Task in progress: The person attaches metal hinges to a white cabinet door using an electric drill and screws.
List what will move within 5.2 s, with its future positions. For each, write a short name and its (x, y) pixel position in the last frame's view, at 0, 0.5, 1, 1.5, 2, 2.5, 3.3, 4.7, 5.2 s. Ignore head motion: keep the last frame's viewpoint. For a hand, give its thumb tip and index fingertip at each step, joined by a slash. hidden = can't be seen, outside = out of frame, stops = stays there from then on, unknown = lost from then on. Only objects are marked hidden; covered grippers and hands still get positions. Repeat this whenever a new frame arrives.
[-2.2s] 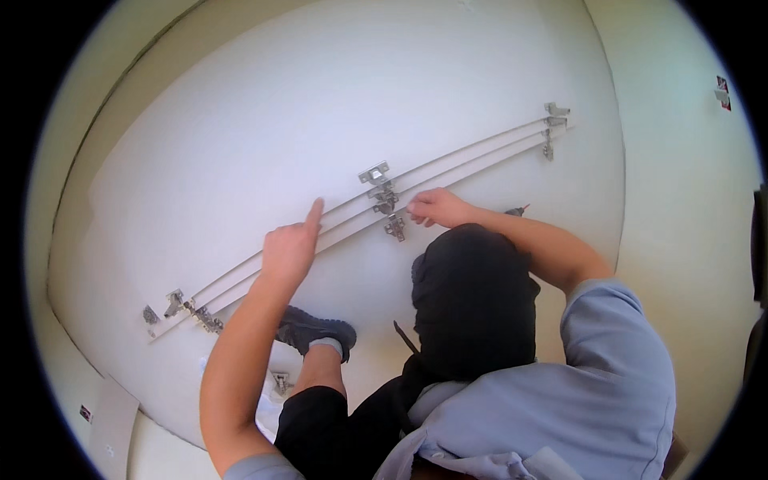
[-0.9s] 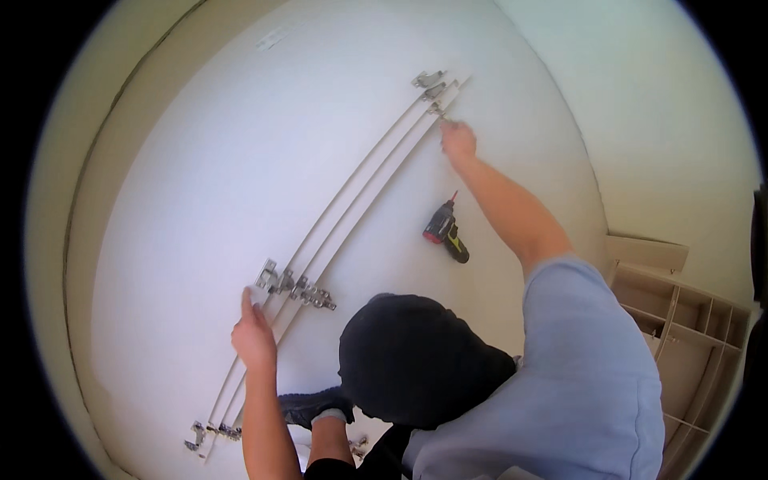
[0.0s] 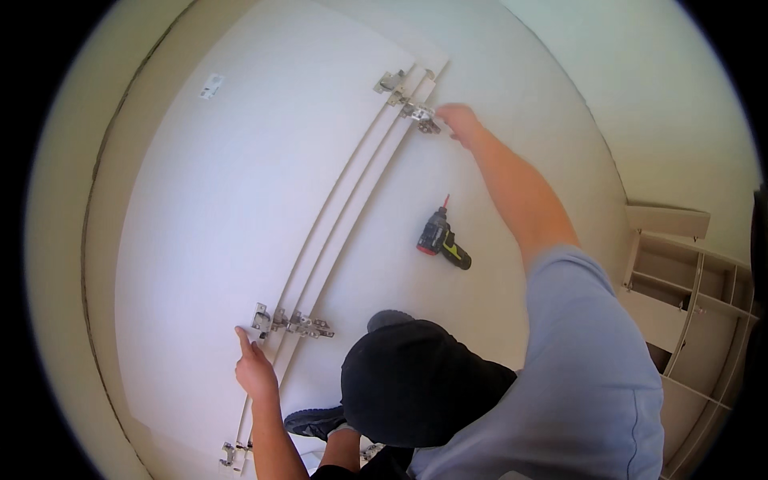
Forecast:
metal cabinet hinge: (262, 319) (262, 319) (262, 319) (262, 319) (262, 319) (262, 319) (262, 319) (284, 320) (282, 315)
metal cabinet hinge: (389, 82) (389, 82) (390, 82) (392, 86) (409, 92) (397, 93) (393, 85) (380, 106) (380, 106)
left hand: (254, 346)/(237, 328) (255, 346)/(237, 329) (256, 345)/(236, 330) (258, 348)/(238, 329) (262, 342)/(241, 325) (261, 345)/(241, 327) (262, 344)/(241, 327) (260, 321)/(256, 331) (259, 318)/(257, 329)
right hand: (436, 109)/(437, 112) (428, 111)/(432, 111) (393, 67)/(402, 80) (404, 75)/(406, 84) (428, 100)/(432, 98) (407, 109)/(407, 91) (409, 99)/(409, 90) (316, 335)/(337, 322) (300, 333)/(318, 315)

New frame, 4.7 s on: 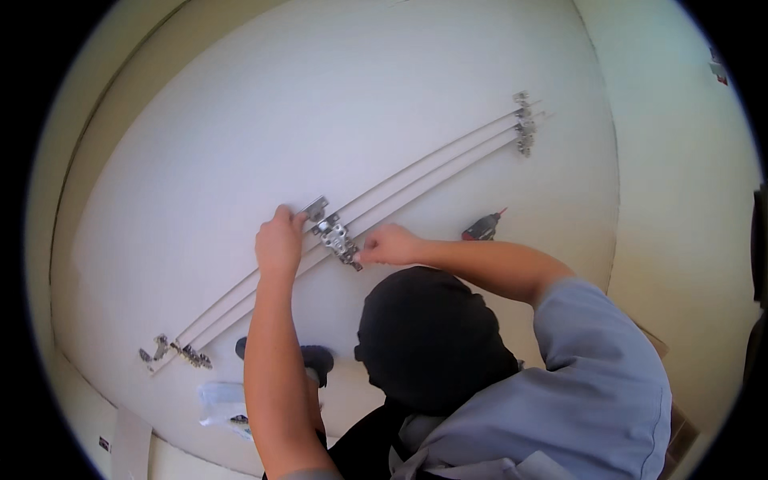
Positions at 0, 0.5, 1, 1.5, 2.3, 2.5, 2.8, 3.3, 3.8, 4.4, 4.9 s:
metal cabinet hinge: (161, 347) (161, 347) (161, 347) (161, 347) (164, 344) (163, 351) (161, 354) (160, 352) (167, 352) (176, 347) (166, 347)
left hand: (303, 215)/(289, 223) (305, 212)/(291, 222) (306, 213)/(292, 222) (210, 316)/(208, 328) (176, 337)/(166, 332) (176, 337)/(173, 336) (175, 338)/(176, 338) (176, 336)/(177, 337) (189, 343)/(185, 341) (203, 343)/(196, 341) (190, 335)/(185, 324)
right hand: (354, 259)/(375, 259) (337, 250)/(358, 242) (337, 226)/(362, 234) (344, 143)/(368, 152) (202, 315)/(190, 313) (194, 321)/(181, 317) stops

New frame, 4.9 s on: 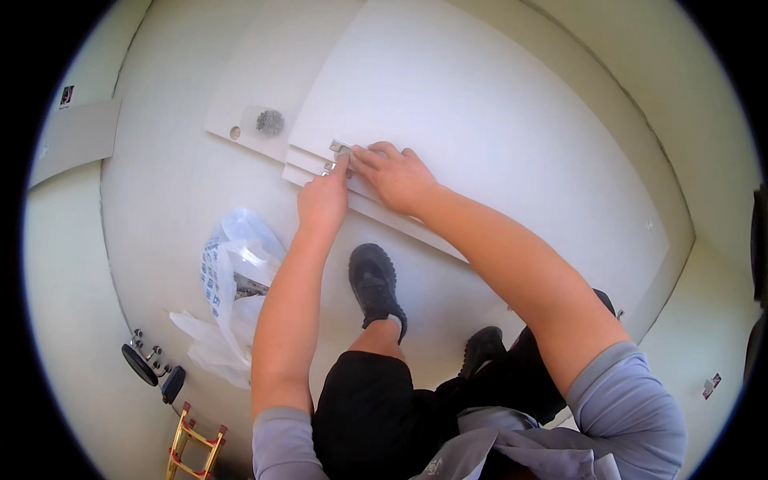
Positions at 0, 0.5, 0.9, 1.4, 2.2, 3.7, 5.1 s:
metal cabinet hinge: (336, 156) (336, 154) (337, 167) (336, 172) (340, 153) (347, 172) (347, 172)
left hand: (339, 177)/(344, 163) (346, 175)/(347, 157) (334, 194)/(324, 185) (319, 201)/(318, 192) (329, 175)/(332, 163) (418, 273)/(416, 290) (526, 248)/(508, 246)
right hand: (381, 180)/(359, 158) (383, 177)/(359, 155) (385, 179)/(359, 158) (444, 181)/(422, 149) (498, 202)/(477, 172) (570, 274)/(574, 245) (542, 277)/(546, 257)

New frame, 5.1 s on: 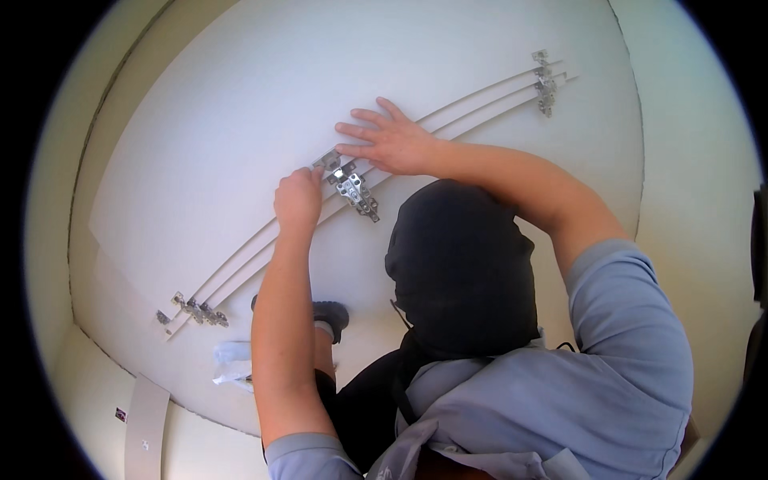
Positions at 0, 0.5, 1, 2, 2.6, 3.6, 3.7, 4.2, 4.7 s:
black and red cordless drill: hidden hidden (505, 193) (505, 193) (505, 193) (505, 193) (505, 193) (502, 180) (542, 111)
metal cabinet hinge: (542, 70) (542, 70) (541, 58) (560, 72) (548, 64) (548, 64) (548, 64) (548, 64) hidden
left hand: (319, 170)/(310, 185) (317, 170)/(307, 183) (308, 173)/(300, 191) (311, 175)/(303, 192) (250, 227)/(255, 238) (269, 239)/(277, 251) (287, 231)/(295, 244) (264, 247)/(276, 266) (234, 330)/(242, 317)
right hand: (374, 160)/(341, 151) (391, 145)/(369, 125) (538, 77)/(537, 58) (552, 97)/(553, 80) (555, 52)/(570, 52) (534, 138)/(546, 131) (509, 189)/(526, 173) (495, 199)/(510, 176) (523, 160)/(512, 104)

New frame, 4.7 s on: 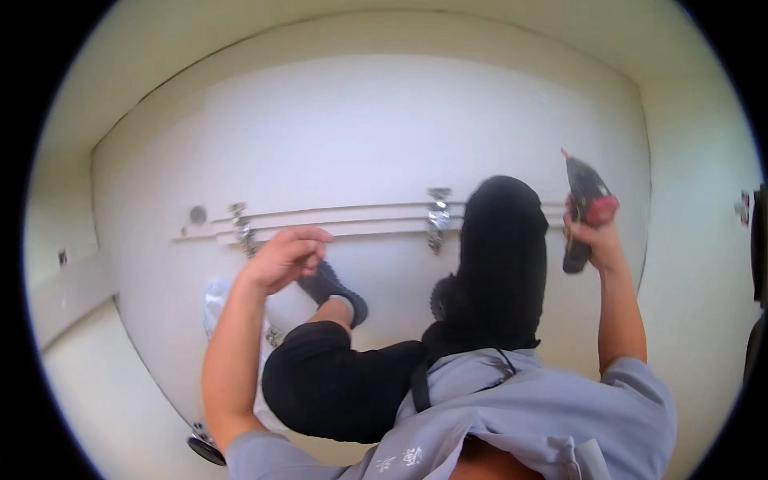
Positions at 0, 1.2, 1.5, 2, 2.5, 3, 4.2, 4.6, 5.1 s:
black and red cordless drill: (587, 202) (274, 246) (262, 236) (243, 230) (246, 228) (246, 227) (238, 229) (255, 222) (256, 226)
handful of small screws: hidden (271, 265) (275, 239) hidden hidden hidden (285, 250) (281, 243) (274, 244)
left hand: (316, 244)/(329, 240) (262, 243)/(277, 249) (263, 224)/(276, 223) (260, 220)/(265, 211) (267, 220)/(270, 213) (267, 220)/(269, 215) (279, 237)/(282, 229) (273, 229)/(281, 222) (262, 230)/(274, 232)
right hand: (568, 229)/(570, 203) (303, 265)/(297, 247) (289, 250)/(279, 221) (266, 238)/(260, 215) (266, 239)/(263, 213) (264, 237)/(264, 212) (259, 235)/(256, 214) (277, 237)/(282, 224) (278, 241)/(285, 229)

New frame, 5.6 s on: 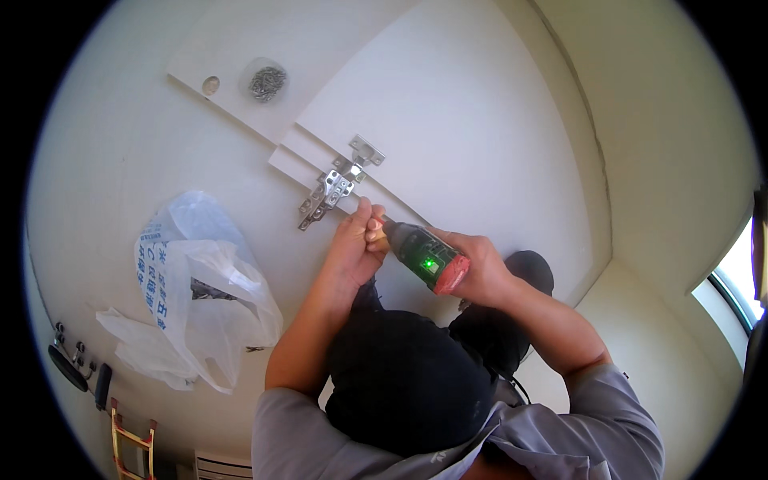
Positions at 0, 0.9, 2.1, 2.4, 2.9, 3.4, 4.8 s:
black and red cordless drill: (426, 256) (386, 196) (432, 263) (417, 267) (413, 262) (441, 203) (435, 218)
left hand: (362, 197)/(377, 214) (370, 206)/(376, 212) (364, 218)/(378, 231) (348, 219)/(363, 234) (339, 217)/(346, 242) (346, 193)/(354, 181) (343, 180)/(363, 161)
right hand: (432, 279)/(427, 230) (387, 227)/(387, 177) (436, 291)/(443, 275) (426, 289)/(415, 249) (425, 288)/(409, 247) (442, 233)/(453, 217) (430, 247)/(442, 196)

